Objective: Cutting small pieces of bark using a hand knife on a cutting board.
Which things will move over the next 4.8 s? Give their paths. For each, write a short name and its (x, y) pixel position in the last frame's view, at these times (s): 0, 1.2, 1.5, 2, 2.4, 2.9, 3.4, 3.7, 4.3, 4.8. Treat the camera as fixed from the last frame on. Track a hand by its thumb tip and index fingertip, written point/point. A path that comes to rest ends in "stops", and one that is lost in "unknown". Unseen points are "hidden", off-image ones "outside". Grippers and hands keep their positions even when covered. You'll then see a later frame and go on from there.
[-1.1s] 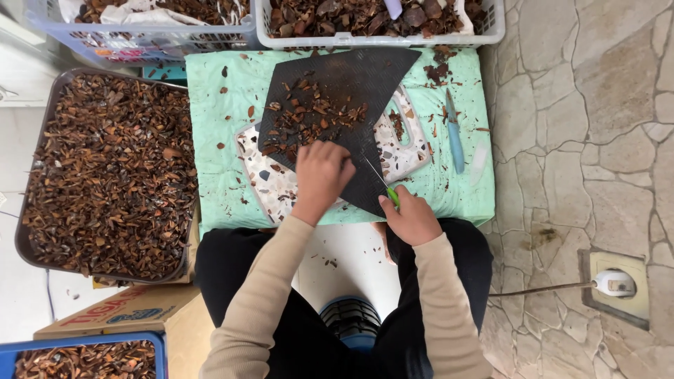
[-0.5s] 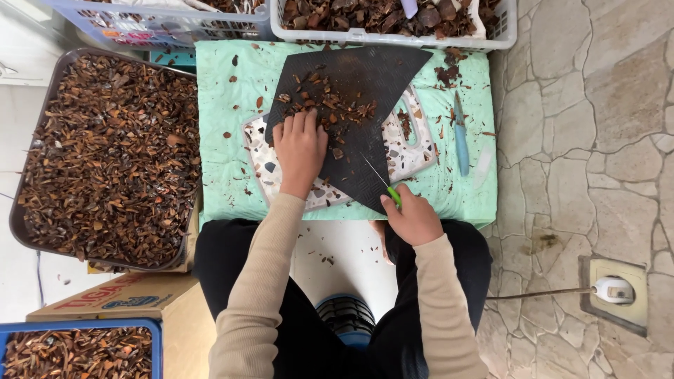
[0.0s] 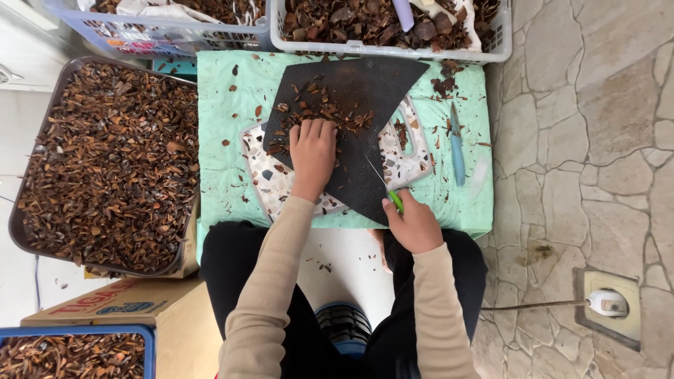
left hand: (334, 128)/(332, 127) (366, 183)/(363, 187) (365, 185)/(362, 190) (361, 179)/(357, 183) (303, 141)/(305, 142) (332, 167)/(328, 157) (350, 174)/(343, 168) (355, 172)/(350, 167) (345, 168)/(339, 162) (350, 175)/(343, 170)
right hand: (387, 202)/(395, 211) (389, 209)/(391, 224) (385, 209)/(388, 225) (376, 198)/(384, 214) (390, 189)/(392, 200) (386, 190)/(390, 203) (387, 186)/(394, 199) (387, 186)/(394, 197) (384, 187)/(391, 197) (378, 196)/(386, 205)

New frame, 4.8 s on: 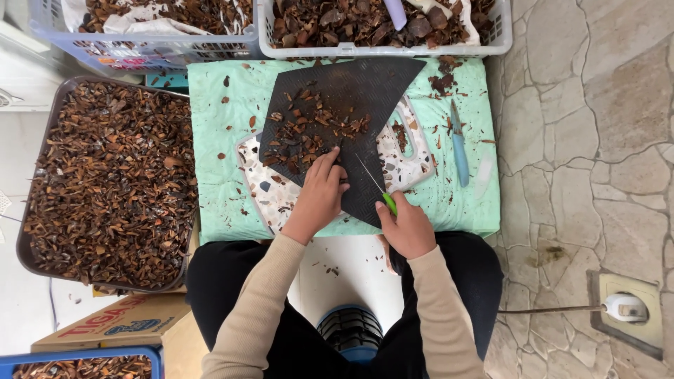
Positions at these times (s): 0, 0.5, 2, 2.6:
green-handled knife: (382, 193) (374, 195) (359, 192) (368, 206)
left hand: (349, 184)/(342, 180) (347, 194)/(340, 190) (353, 206)/(343, 194) (345, 203)/(338, 194)
right hand: (380, 206)/(389, 214) (374, 207)/(379, 217) (358, 196)/(357, 209) (369, 213)/(374, 233)

